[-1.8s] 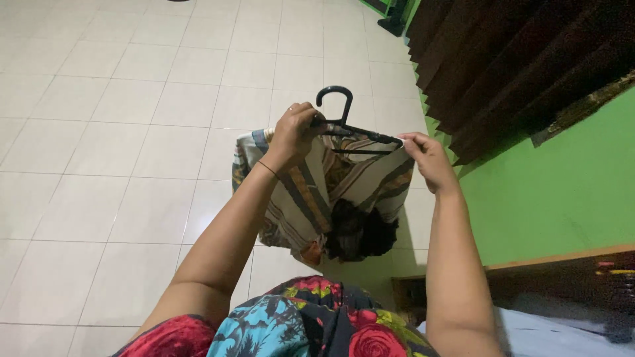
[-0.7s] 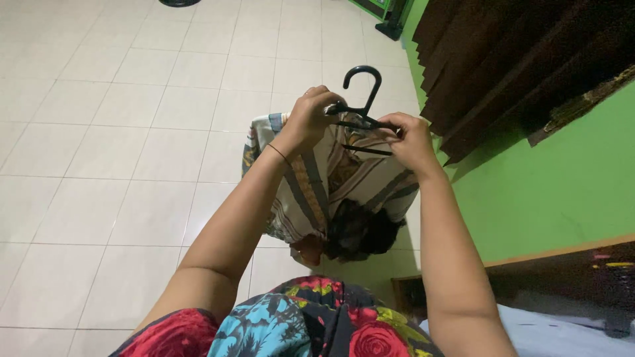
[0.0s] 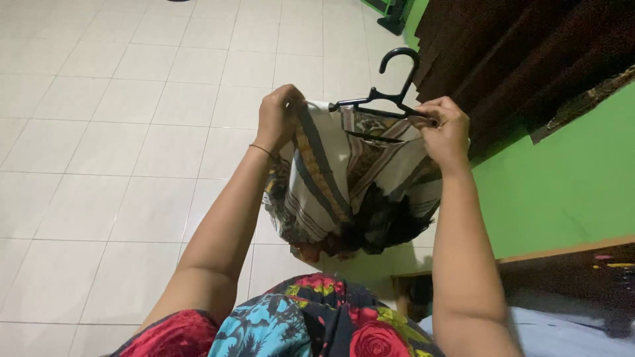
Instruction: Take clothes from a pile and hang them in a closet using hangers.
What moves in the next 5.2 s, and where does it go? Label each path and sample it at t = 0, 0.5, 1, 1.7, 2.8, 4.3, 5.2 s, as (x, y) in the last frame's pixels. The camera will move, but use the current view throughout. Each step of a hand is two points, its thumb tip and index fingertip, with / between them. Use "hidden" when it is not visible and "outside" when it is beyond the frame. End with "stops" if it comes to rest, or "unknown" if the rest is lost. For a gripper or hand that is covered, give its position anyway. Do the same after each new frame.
black plastic hanger: (385, 105) (375, 98) (392, 73) (385, 71) (522, 90) outside outside
striped patterned blouse with black trim: (355, 178) (350, 174) (358, 155) (359, 149) (431, 162) outside outside
left hand: (302, 99)/(299, 98) (318, 101)/(320, 92) (323, 112)/(278, 54) (348, 185)/(338, 177) (384, 224)/(383, 214) outside outside
right hand: (410, 116)/(411, 109) (428, 119)/(425, 117) (436, 101)/(439, 100) (439, 102)/(442, 98) (570, 143)/(582, 146) outside outside

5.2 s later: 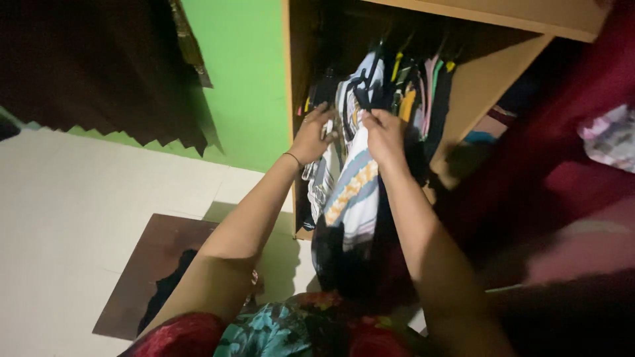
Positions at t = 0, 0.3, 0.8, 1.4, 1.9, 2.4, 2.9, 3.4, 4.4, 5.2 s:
black plastic hanger: (359, 97) (363, 73) hidden hidden hidden hidden hidden hidden hidden hidden
striped patterned blouse with black trim: (347, 183) (335, 165) (327, 134) (322, 140) (306, 129) (294, 134) (256, 212) stops
black garment: (169, 286) (169, 286) (169, 286) (169, 286) (169, 286) (169, 286) (169, 286) (169, 286) (149, 281) (144, 287)
left hand: (335, 136)/(336, 111) (329, 135)/(339, 110) (329, 147)/(328, 115) (330, 151)/(326, 119) (291, 161)/(284, 136) (226, 218)/(221, 207) (186, 317)/(181, 308) (160, 328)/(151, 317) (158, 320)/(149, 314) (55, 315)/(56, 305)
right hand: (362, 114)/(359, 119) (356, 86)/(355, 93) (346, 57)/(347, 73) (332, 76)/(337, 81) (319, 132)/(328, 123) (288, 195)/(296, 183) (200, 270)/(199, 270) (169, 289)/(168, 286) (143, 288)/(140, 289) (62, 273)/(54, 282)

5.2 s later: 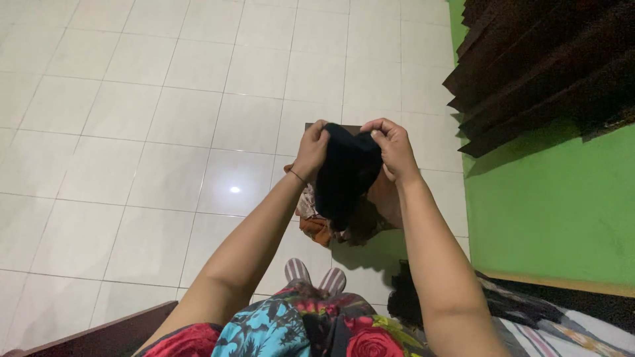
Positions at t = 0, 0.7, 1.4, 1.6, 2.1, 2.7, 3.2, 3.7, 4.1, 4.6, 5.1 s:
black garment: (347, 171) (358, 172) (348, 174) (347, 179) (368, 157) (368, 147) (371, 163) (374, 178) (372, 157) (369, 168) (385, 170)
left hand: (328, 132)/(335, 129) (334, 153)/(335, 149) (354, 148)/(362, 146) (373, 163)/(386, 161) (372, 213)/(389, 205) (383, 163)/(392, 150) (412, 178)/(421, 174) (385, 145)/(380, 141) (420, 189)/(419, 182) (405, 190)/(403, 190) (352, 161)/(343, 133)
right hand: (369, 132)/(362, 131) (405, 137)/(400, 135) (388, 155)/(395, 150) (353, 179)/(359, 160) (355, 148)/(358, 131) (397, 148)/(403, 135) (409, 152)/(414, 148) (387, 138)/(383, 138) (411, 172)/(410, 171) (409, 187)/(408, 187) (352, 153)/(367, 151)

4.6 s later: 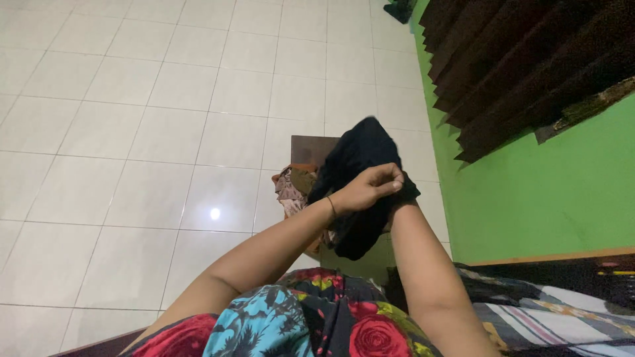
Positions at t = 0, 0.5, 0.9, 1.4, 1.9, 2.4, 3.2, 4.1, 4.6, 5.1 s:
black garment: (363, 174) (378, 177) (377, 192) (383, 189) (388, 186) (376, 191) (373, 200) (382, 188) stops
left hand: (401, 185)/(399, 185) (349, 166)/(339, 141) (340, 131)/(338, 129) (365, 164)/(364, 161) (378, 163)/(377, 159) (397, 181)/(393, 182) (400, 186)/(403, 187) (385, 176)/(385, 178) (381, 158)/(378, 156) (386, 187)/(378, 158)
right hand: (403, 186)/(402, 187) (351, 155)/(363, 153) (373, 159)/(371, 154) (374, 146)/(371, 154) (369, 144)/(379, 158) (401, 186)/(397, 190) (400, 187)/(407, 188) (405, 157)/(403, 157) (387, 156)/(380, 151) (387, 149)/(382, 141)

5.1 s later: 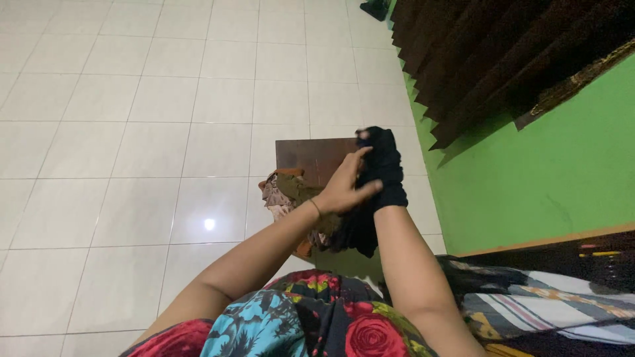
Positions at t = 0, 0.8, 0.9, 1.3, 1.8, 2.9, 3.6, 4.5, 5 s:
black garment: (375, 183) (354, 201) (350, 201) (339, 182) (343, 185) (355, 182) (345, 177) (349, 184) (344, 193)
left hand: (375, 180)/(366, 152) (339, 158)/(345, 153) (338, 159)/(344, 159) (344, 152)/(350, 160) (346, 179)/(348, 163) (354, 153)/(362, 146) (361, 135)/(366, 135) (351, 149)/(353, 156) (362, 161)/(362, 162)
right hand: (374, 143)/(369, 136) (348, 176)/(352, 178) (352, 178)/(357, 173) (414, 149)/(416, 129) (391, 133)/(393, 131) (384, 162)/(385, 143) (360, 161)/(352, 157) (368, 180)/(380, 138) (372, 171)/(374, 169)

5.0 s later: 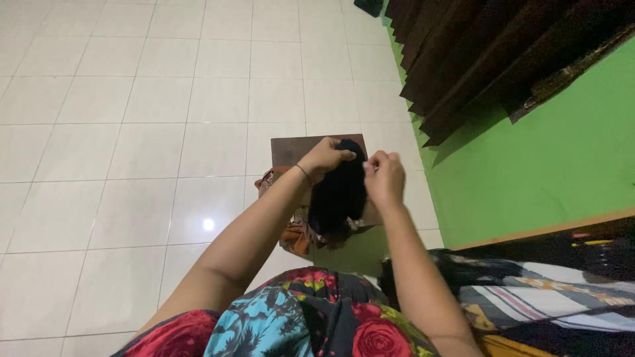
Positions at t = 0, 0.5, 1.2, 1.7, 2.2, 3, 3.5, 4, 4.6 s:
black garment: (339, 188) (355, 176) (370, 173) (366, 179) (359, 174) (363, 173) (365, 176) (339, 172) (335, 176)
left hand: (356, 155)/(356, 157) (382, 176)/(378, 155) (364, 165)/(373, 145) (359, 161)/(362, 145) (359, 165)/(370, 151) (358, 166)/(365, 151) (368, 180)/(379, 170) (334, 139)/(335, 134) (325, 137)/(331, 145)
right hand: (367, 166)/(369, 164) (376, 156)/(366, 146) (398, 151)/(397, 139) (362, 139)/(354, 146) (365, 144)/(356, 138) (373, 139)/(368, 133) (353, 139)/(345, 140) (336, 154)/(334, 161) (356, 143)/(355, 140)

